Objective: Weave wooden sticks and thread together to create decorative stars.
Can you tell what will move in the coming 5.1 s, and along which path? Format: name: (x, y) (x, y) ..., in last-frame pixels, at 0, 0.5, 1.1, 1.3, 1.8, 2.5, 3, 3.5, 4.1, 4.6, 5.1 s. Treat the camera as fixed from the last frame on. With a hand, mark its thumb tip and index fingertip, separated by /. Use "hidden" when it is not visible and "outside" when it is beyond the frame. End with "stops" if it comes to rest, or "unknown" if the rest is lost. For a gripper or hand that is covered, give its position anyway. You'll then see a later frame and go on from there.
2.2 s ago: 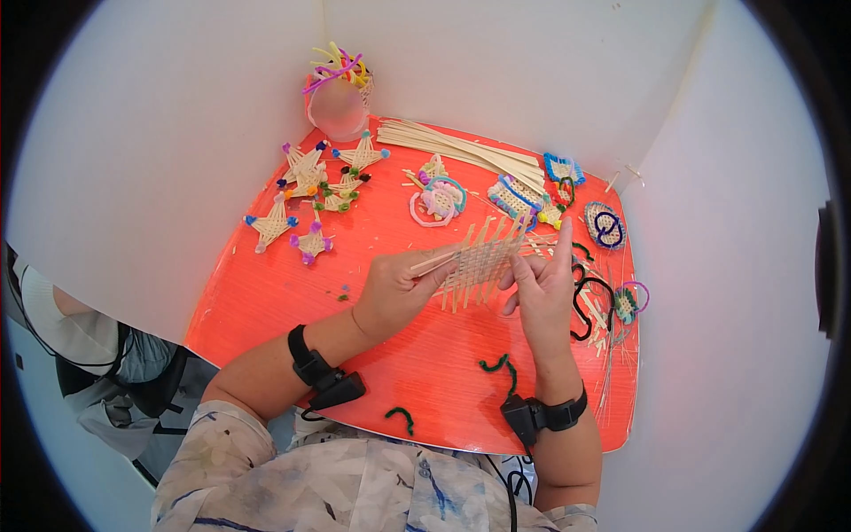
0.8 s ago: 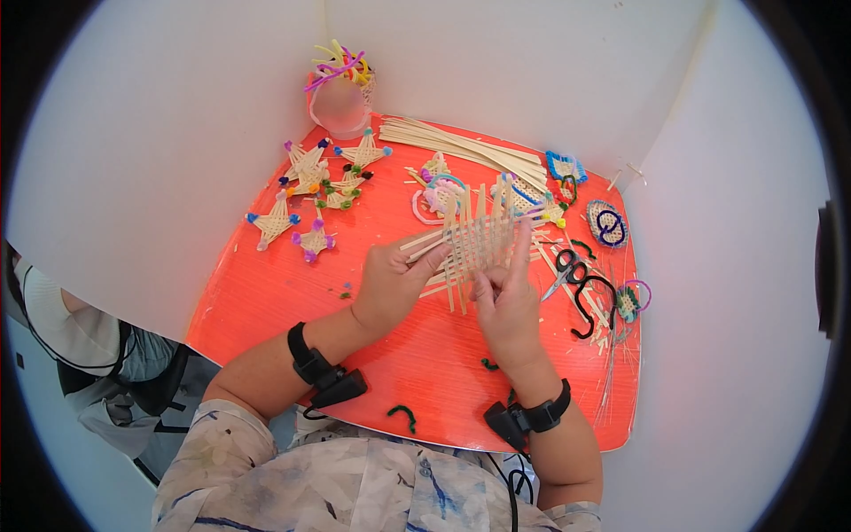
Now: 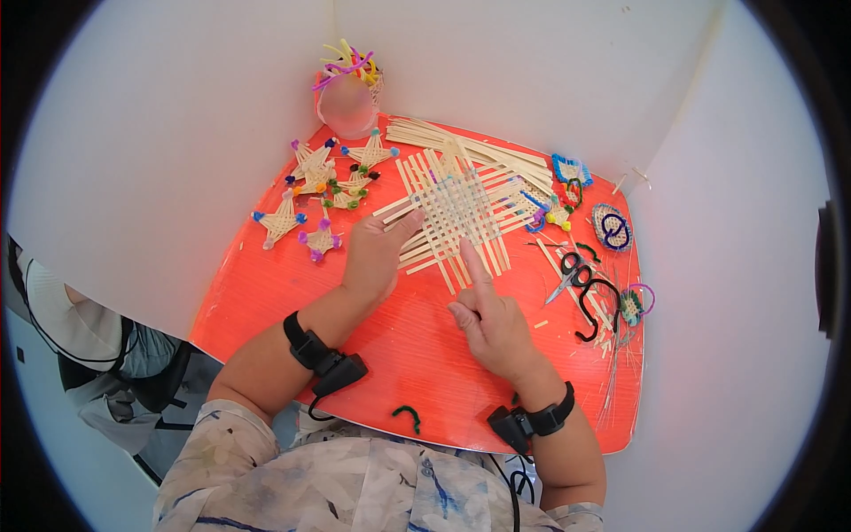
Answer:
woven wooden stick mat: (453, 210) (443, 223) (445, 248) (436, 262) (436, 262) (436, 262) (436, 262) (428, 263) (430, 263) (436, 275) (436, 275)
black-handled scissors: (569, 275) (569, 275) (569, 275) (569, 275) (569, 278) (578, 277) (543, 300) (493, 292) (491, 280) (492, 273) (551, 288)
left hand: (417, 214)/(425, 202) (413, 213)/(420, 210) (466, 230)/(471, 241) (464, 220)/(478, 235) (470, 240)/(477, 250) (467, 246)/(474, 258) (471, 257)/(475, 268) (461, 271)/(466, 284) (464, 284)/(467, 295) (465, 284)/(466, 297) (466, 246)/(478, 261)
right hand: (458, 307)/(476, 242) (519, 264)/(525, 227) (477, 278)/(483, 239) (451, 315)/(450, 270) (588, 270)/(582, 259) (583, 297)/(581, 272) (539, 306)/(532, 300) (497, 280)/(487, 306) (496, 264)/(485, 290) (496, 262)/(485, 281) (554, 299)/(558, 282)

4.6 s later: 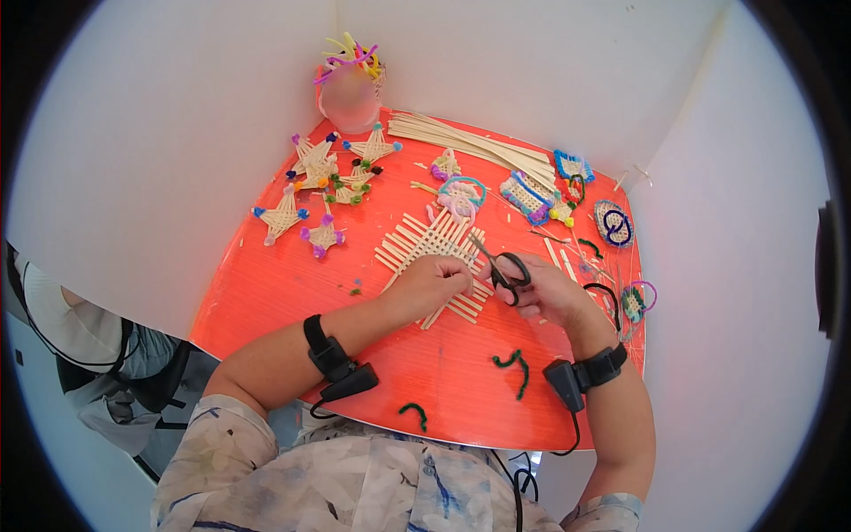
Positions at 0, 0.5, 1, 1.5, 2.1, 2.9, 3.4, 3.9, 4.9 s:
black-handled scissors: (497, 269) (554, 284) stops
left hand: (469, 279)/(471, 292) (473, 242)/(484, 257) (461, 182)/(492, 193) (471, 256)/(484, 270) (498, 260)/(513, 276) (482, 203)/(492, 211) (473, 226)/(484, 235) (444, 209)/(458, 215) (421, 192)/(429, 196)
right hand: (501, 257)/(489, 276) (558, 295)/(562, 277) (501, 393)/(477, 383) (605, 453)/(596, 458) (572, 472)/(566, 475) (568, 470)/(557, 475) (562, 473)/(550, 476) (576, 471)/(562, 472) (573, 451)/(557, 452)

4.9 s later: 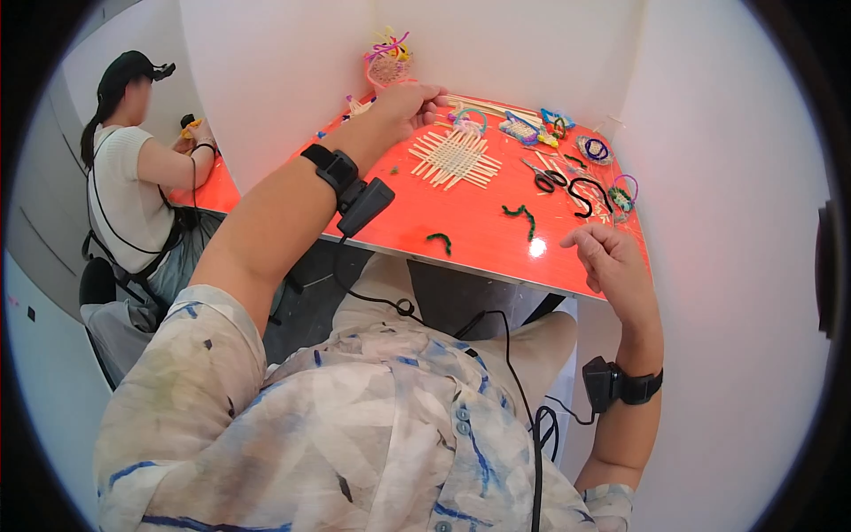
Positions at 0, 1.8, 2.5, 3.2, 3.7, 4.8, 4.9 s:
left hand: (439, 88)/(444, 93) (377, 77)/(388, 82) (330, 62)/(341, 62) (373, 81)/(382, 86) (394, 75)/(405, 83) (471, 151)/(471, 151) (473, 152)/(472, 152)
right hand: (579, 235)/(568, 249) (605, 340)/(596, 346) (625, 423)/(619, 426) (628, 429)/(618, 425) (698, 496)/(692, 497) (634, 374)/(621, 366) (647, 373)/(634, 365)

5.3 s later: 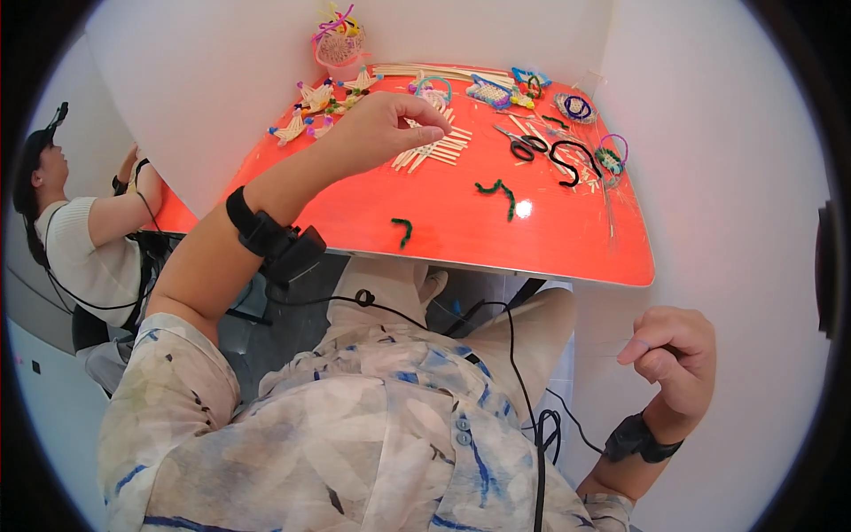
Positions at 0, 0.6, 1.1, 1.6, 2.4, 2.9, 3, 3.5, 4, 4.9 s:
left hand: (439, 133)/(441, 132) (469, 205)/(485, 195) (480, 246)/(474, 261) (466, 184)/(465, 198) (384, 93)/(394, 100) (417, 91)/(429, 100) (430, 92)/(440, 103) (497, 292)/(500, 280) (447, 283)/(464, 245) (400, 284)/(424, 252)
right hand: (644, 362)/(629, 354) (547, 298)/(538, 302) (516, 265)/(510, 258) (542, 349)/(537, 354) (608, 382)/(607, 385) (605, 427)/(605, 430) (600, 441)/(600, 444) (596, 411)/(595, 412) (483, 367)/(482, 359) unknown

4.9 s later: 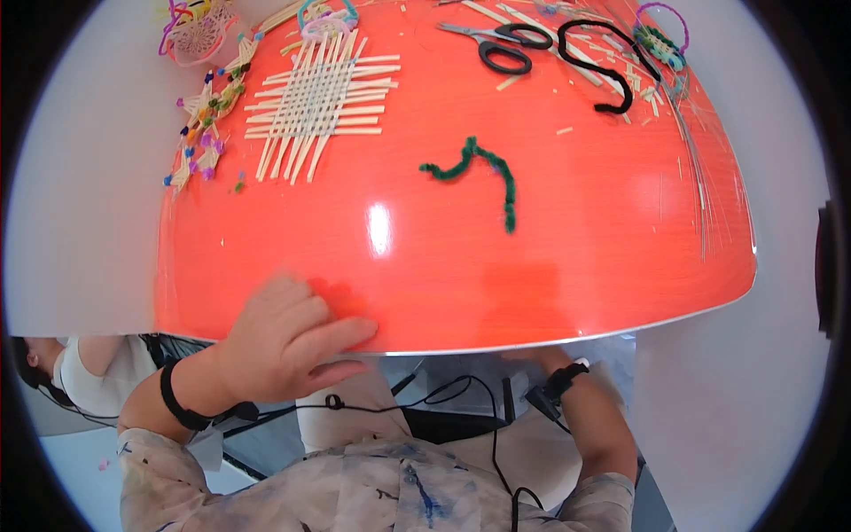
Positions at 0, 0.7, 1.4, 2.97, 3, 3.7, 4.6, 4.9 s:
blue thread spool: hidden hidden hidden hidden hidden (491, 124) (471, 124) (471, 124)
left hand: (357, 365)/(367, 328) (341, 372)/(368, 366) (337, 390)/(365, 384) (341, 366)/(382, 338) (343, 364)/(383, 335) (384, 338)/(411, 311) (430, 258)/(435, 148) (422, 263)/(430, 165)

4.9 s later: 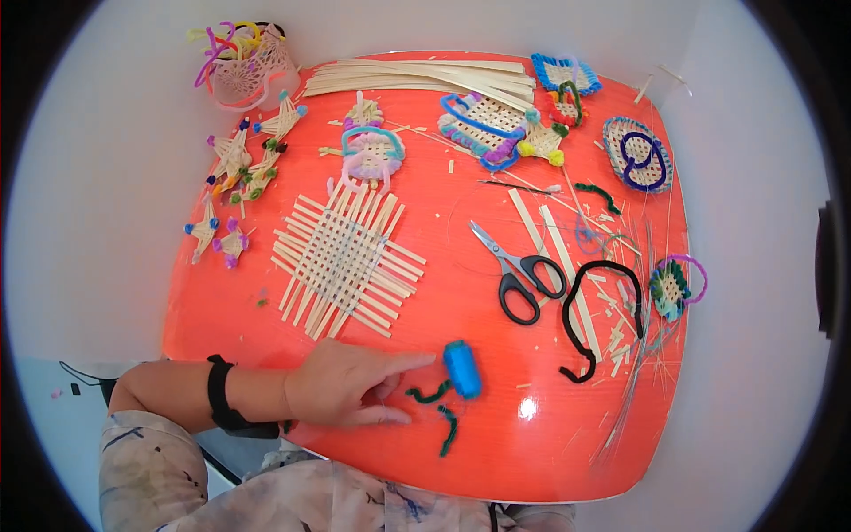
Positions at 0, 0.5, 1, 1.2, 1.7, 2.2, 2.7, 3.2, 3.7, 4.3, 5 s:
blue thread spool: (461, 368) (461, 368) (461, 372) (487, 338) (449, 266) (437, 267) (421, 236) (461, 346) (453, 348) (445, 328) (423, 261)
left hand: (401, 421)/(427, 357) (398, 402)/(426, 346) (396, 388)/(447, 389) (457, 359)/(497, 342) (425, 313)/(436, 275) (413, 303)/(415, 262) (372, 263)/(403, 247) (427, 372)/(439, 339) (408, 362)/(428, 330) (422, 365)/(426, 341) (395, 288)/(393, 258)
right hand: (417, 453)/(420, 432) (434, 429)/(437, 406) outside/(442, 523) (534, 453)/(530, 439) (473, 287)/(467, 261) (506, 288)/(487, 288) (531, 273)/(512, 280) (499, 285)/(498, 292) (471, 313)/(471, 314) (470, 316)/(467, 311) (444, 338)/(444, 332)

